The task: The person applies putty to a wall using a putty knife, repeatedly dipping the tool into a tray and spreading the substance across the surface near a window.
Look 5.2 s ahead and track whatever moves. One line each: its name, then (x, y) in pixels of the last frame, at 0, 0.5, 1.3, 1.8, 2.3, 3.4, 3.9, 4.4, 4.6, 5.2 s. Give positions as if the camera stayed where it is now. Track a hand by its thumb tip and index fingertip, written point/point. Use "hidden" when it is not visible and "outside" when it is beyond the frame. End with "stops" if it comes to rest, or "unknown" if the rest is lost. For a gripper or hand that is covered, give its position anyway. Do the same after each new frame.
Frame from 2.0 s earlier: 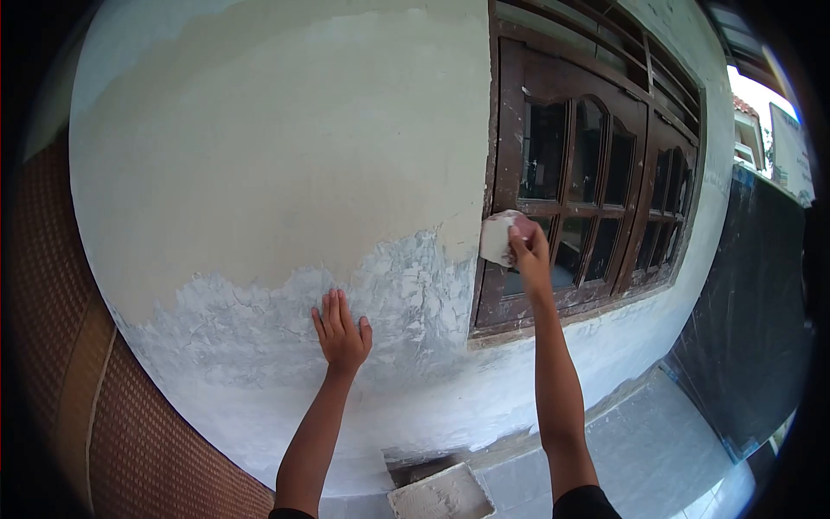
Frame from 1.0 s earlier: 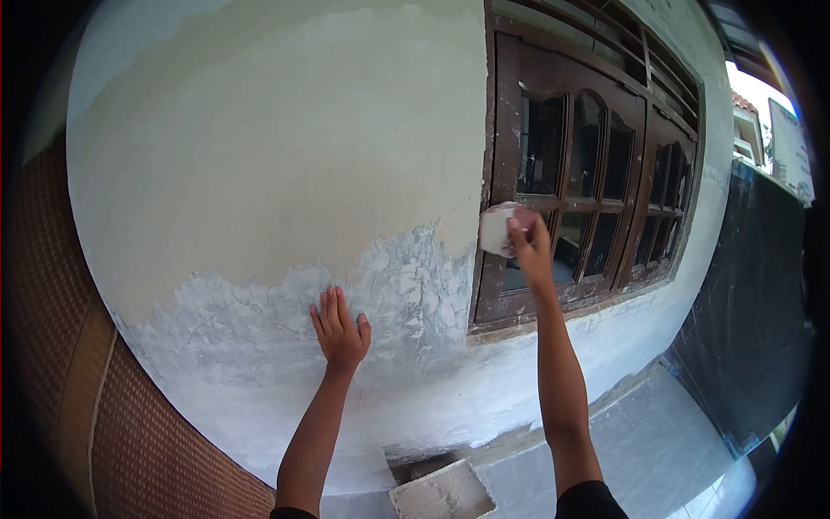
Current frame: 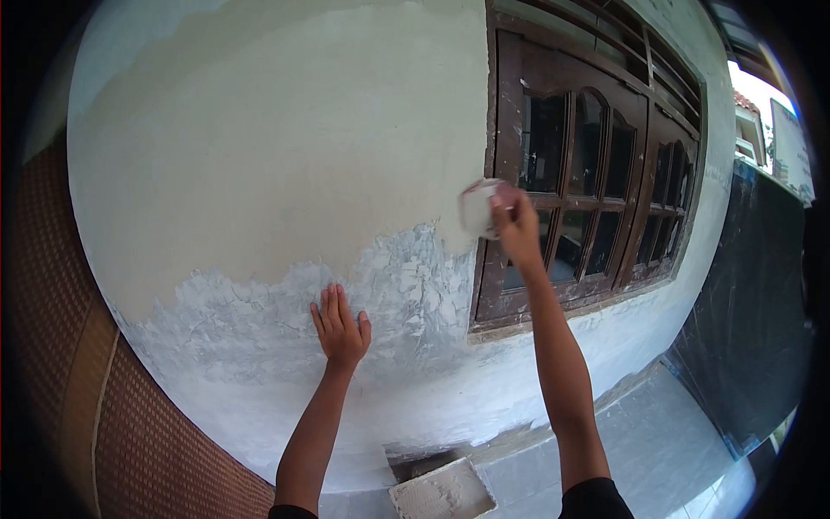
pink putty scraper: (486, 208) (499, 196) (461, 223) (510, 215) (483, 236) (493, 223) (497, 226) (488, 221) (494, 213) (502, 229)
right hand: (490, 202)/(494, 198) (500, 189)/(500, 188) (479, 211)/(482, 204) (512, 209)/(510, 204) (497, 223)/(497, 217) (498, 215)/(500, 211) (508, 216)/(506, 211) (491, 217)/(497, 214) (501, 208)/(504, 202) (504, 223)/(505, 221)

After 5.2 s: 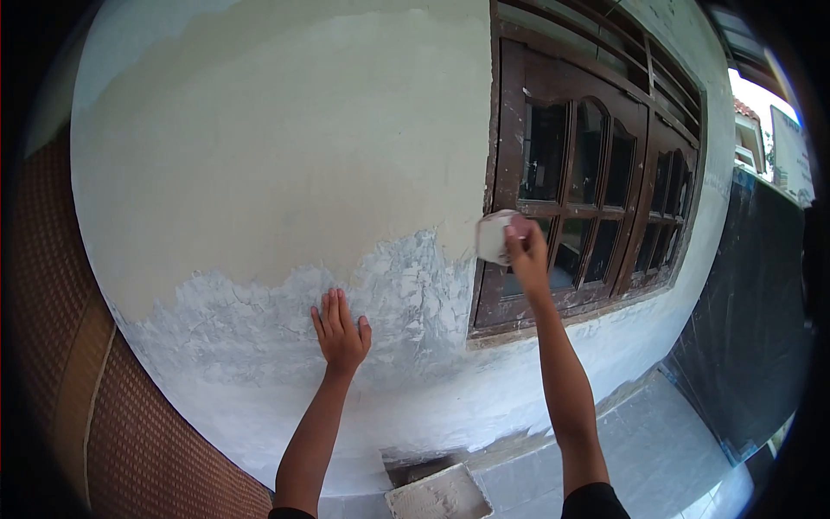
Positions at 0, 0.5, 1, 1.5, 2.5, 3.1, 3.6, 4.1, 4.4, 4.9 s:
pink putty scraper: (502, 236) (486, 256) (497, 257) (491, 234) (510, 230) (506, 223) (492, 218) (493, 216) (493, 253) (496, 307)
right hand: (504, 230)/(506, 228) (503, 248)/(502, 245) (501, 248)/(501, 244) (506, 224)/(506, 222) (520, 220)/(518, 216) (508, 214)/(508, 212) (504, 211)/(504, 209) (507, 208)/(504, 203) (503, 245)/(502, 241) (509, 299)/(507, 293)

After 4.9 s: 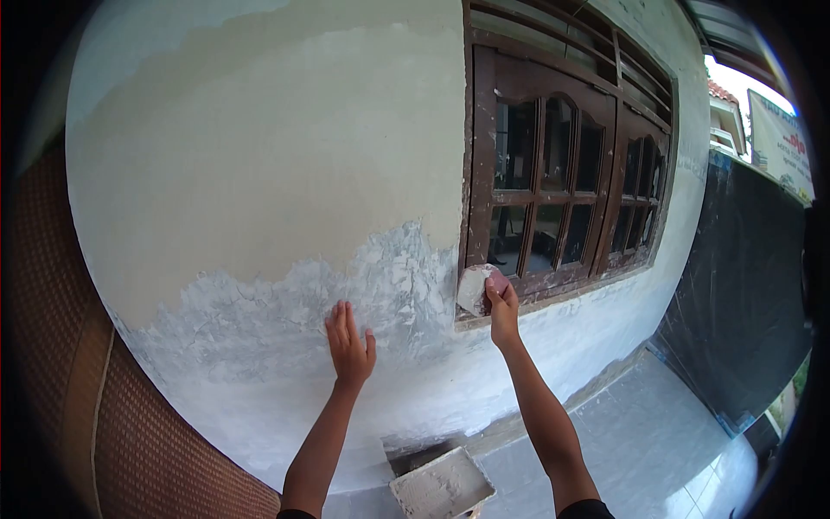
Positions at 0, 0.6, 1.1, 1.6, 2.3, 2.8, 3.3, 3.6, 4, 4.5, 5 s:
pink putty scraper: (480, 288) (465, 225) (488, 212) (491, 255) (448, 483) (443, 479) (432, 472) (430, 472) (431, 482) (416, 500) (416, 507)
left hand: (366, 332)/(346, 306) (348, 319)/(326, 290) (354, 316)/(335, 287) (382, 345)/(368, 318) (388, 489)/(386, 481) (401, 506)/(394, 500) (403, 508)/(398, 504) stops
right hand: (490, 279)/(488, 275) (472, 219)/(476, 215) (493, 203)/(494, 200) (498, 246)/(494, 245) (452, 478)/(455, 479) (445, 475)/(449, 476) (432, 470)/(434, 470) (432, 472)/(433, 471) (432, 482)/(434, 482) (417, 498)/(420, 499) (418, 501)/(421, 501)

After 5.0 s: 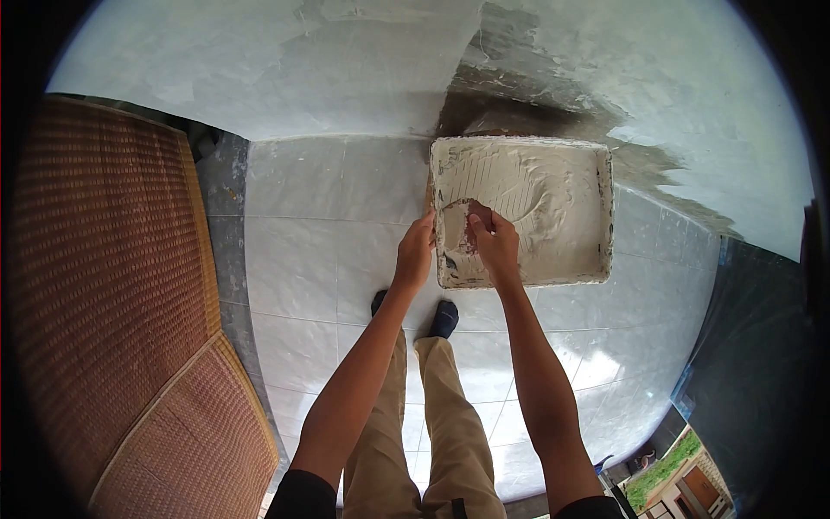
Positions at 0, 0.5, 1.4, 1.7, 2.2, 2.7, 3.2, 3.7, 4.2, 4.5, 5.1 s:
pink putty scraper: (462, 226) (471, 241) hidden hidden hidden hidden hidden hidden hidden hidden hidden

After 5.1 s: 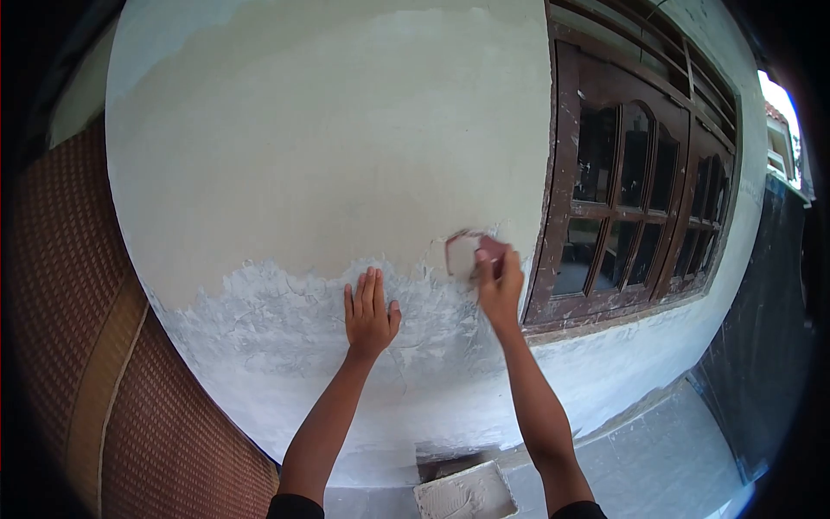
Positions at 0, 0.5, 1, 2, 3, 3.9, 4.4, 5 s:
pink putty scraper: (473, 254) (526, 238) (456, 250) (481, 244) (516, 237) (485, 240) (534, 236) (550, 242)
right hand: (492, 251)/(499, 246) (521, 235)/(524, 233) (478, 246)/(486, 243) (509, 238)/(509, 239) (525, 233)/(527, 234) (504, 237)/(512, 233) (543, 234)/(541, 234) (550, 235)/(550, 237)

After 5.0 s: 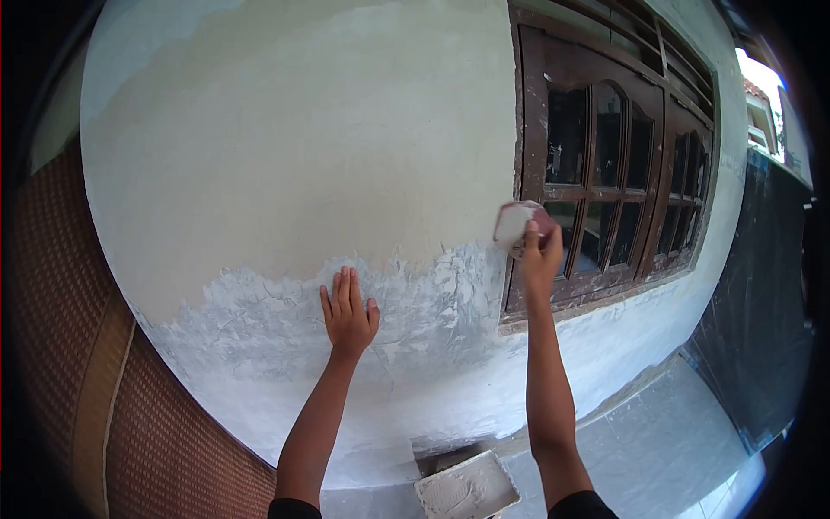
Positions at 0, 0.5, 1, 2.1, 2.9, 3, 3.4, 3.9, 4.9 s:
pink putty scraper: (524, 227) (448, 243) (443, 254) (474, 224) (517, 207) (521, 206) (532, 224) (544, 225) (531, 220)
right hand: (523, 220)/(524, 222) (473, 238)/(477, 234) (465, 249)/(474, 242) (504, 215)/(510, 215) (517, 204)/(523, 202) (520, 204)/(523, 203) (535, 220)/(530, 222) (545, 220)/(546, 218) (537, 212)/(537, 210)

